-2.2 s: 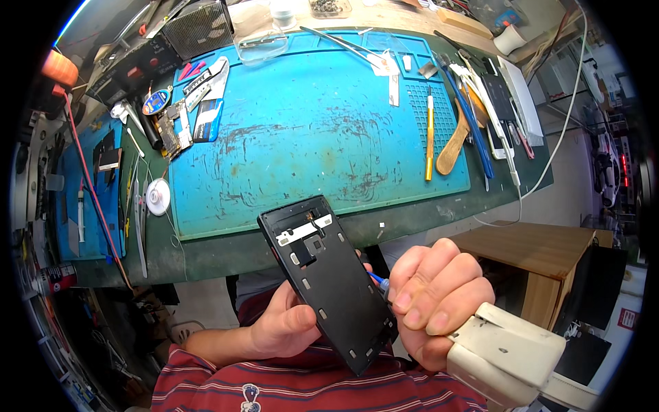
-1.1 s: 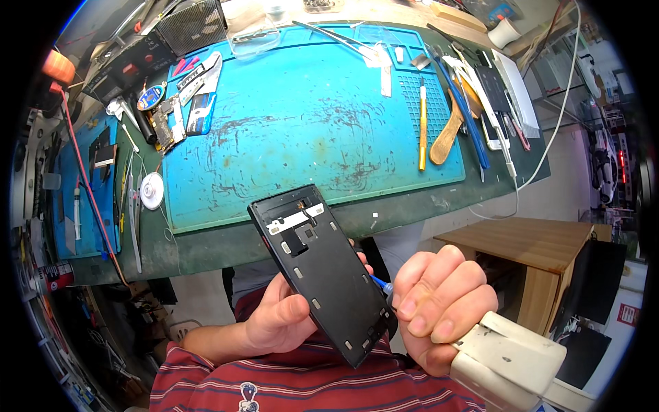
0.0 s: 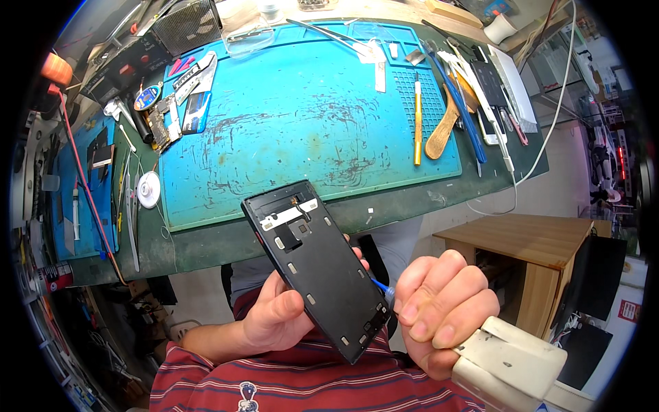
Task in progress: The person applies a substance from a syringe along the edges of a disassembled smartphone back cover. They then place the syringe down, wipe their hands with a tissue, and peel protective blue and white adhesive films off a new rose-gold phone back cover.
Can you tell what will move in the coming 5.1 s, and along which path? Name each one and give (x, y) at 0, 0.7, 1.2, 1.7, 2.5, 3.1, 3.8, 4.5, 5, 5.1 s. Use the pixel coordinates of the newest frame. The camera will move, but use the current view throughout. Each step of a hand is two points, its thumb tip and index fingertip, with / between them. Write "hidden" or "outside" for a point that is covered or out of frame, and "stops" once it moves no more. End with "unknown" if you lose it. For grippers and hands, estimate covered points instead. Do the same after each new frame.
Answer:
black phone back cover: (317, 268) (317, 269) (315, 268) (315, 269) (314, 269) (313, 270) (240, 257) (234, 265) stops
white glue syringe gun with blue tip: (481, 354) (482, 361) (483, 364) (484, 370) (488, 372) (485, 370) (477, 238) (427, 206) stops
right hand: (428, 372)/(437, 338) (421, 367)/(437, 348) (424, 373)/(439, 351) (435, 382)/(444, 357) (445, 391)/(451, 360) (439, 387)/(446, 356) (442, 289)/(462, 176) (404, 245)/(390, 196) (392, 242)/(381, 196) (392, 243)/(382, 201)

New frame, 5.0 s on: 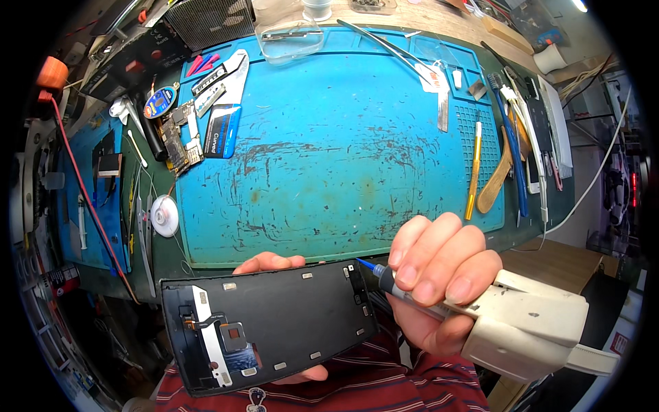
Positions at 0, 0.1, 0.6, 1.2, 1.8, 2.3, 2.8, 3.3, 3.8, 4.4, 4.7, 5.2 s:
black phone back cover: (273, 323) (274, 325) (278, 339) (294, 341) (292, 345) (292, 344) (291, 343) (282, 324) stops
white glue syringe gun with blue tip: (491, 315) (492, 317) (486, 328) (486, 332) (488, 337) (489, 341) (490, 341) (513, 314) (503, 319) (502, 304) (500, 308) (499, 310)
left hand: (327, 391)/(267, 262) (327, 397)/(275, 268) (341, 392)/(283, 271) (358, 374)/(270, 274) (355, 381)/(278, 280) (358, 376)/(267, 277) (355, 378)/(272, 277) (334, 371)/(269, 273) (315, 360)/(262, 279) (319, 362)/(260, 279) (317, 361)/(262, 284) (318, 359)/(262, 284)
right hand: (456, 349)/(454, 299) (456, 349)/(452, 301) (446, 356)/(445, 313) (446, 361)/(445, 321) (449, 364)/(447, 327) (445, 369)/(448, 329) (453, 369)/(451, 330) (499, 346)/(549, 261) (480, 348)/(481, 306) (493, 335)/(478, 295) (486, 340)/(476, 298) (486, 341)/(477, 299)

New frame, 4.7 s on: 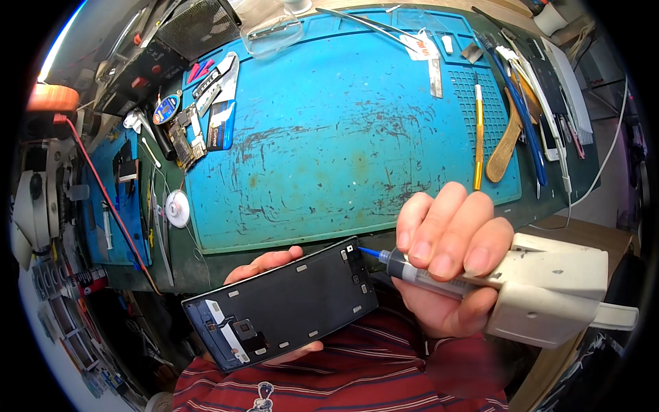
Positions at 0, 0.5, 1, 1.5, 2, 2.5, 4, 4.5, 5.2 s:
right hand: (488, 326)/(475, 272) (489, 327)/(476, 273) (483, 330)/(467, 278) stops

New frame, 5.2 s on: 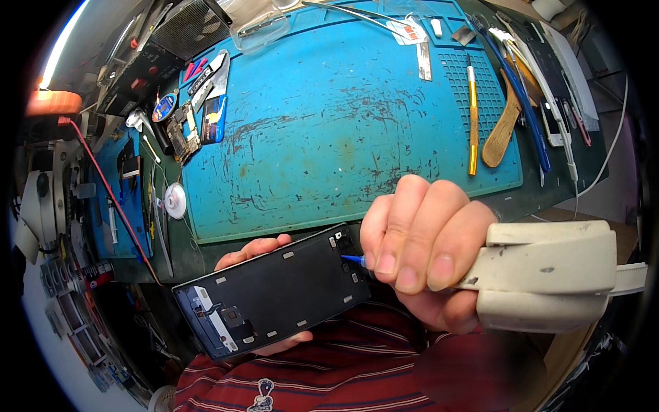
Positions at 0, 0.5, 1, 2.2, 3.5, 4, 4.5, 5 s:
right hand: (465, 326)/(441, 282) (464, 325)/(440, 280) (480, 320)/(449, 279) (469, 323)/(441, 273) unknown

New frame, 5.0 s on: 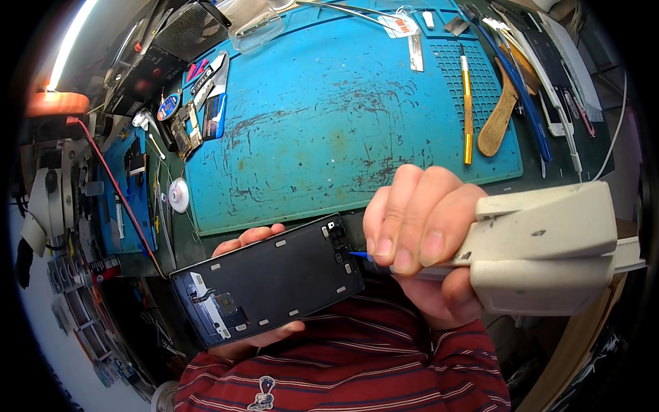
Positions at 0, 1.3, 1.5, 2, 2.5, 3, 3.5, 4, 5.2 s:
white glue syringe gun with blue tip: (490, 254) hidden hidden (489, 251) (489, 248) (489, 245) (496, 240) (494, 249) (485, 249)

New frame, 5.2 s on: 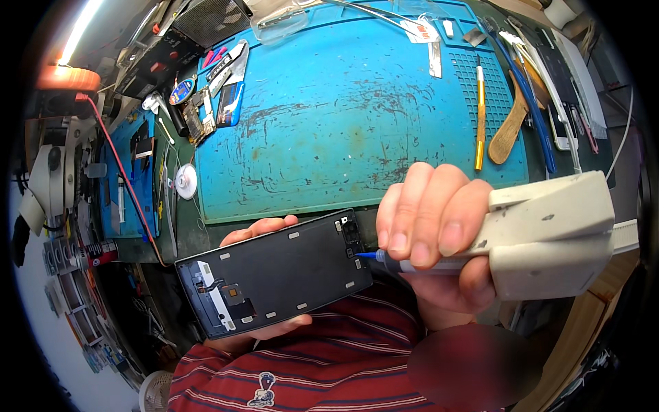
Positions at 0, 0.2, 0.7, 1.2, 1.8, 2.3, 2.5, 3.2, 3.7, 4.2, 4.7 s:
white glue syringe gun with blue tip: (499, 245) (501, 245) (503, 246) (504, 247) (504, 244) (498, 239) (497, 239) (495, 233) (496, 231) stops

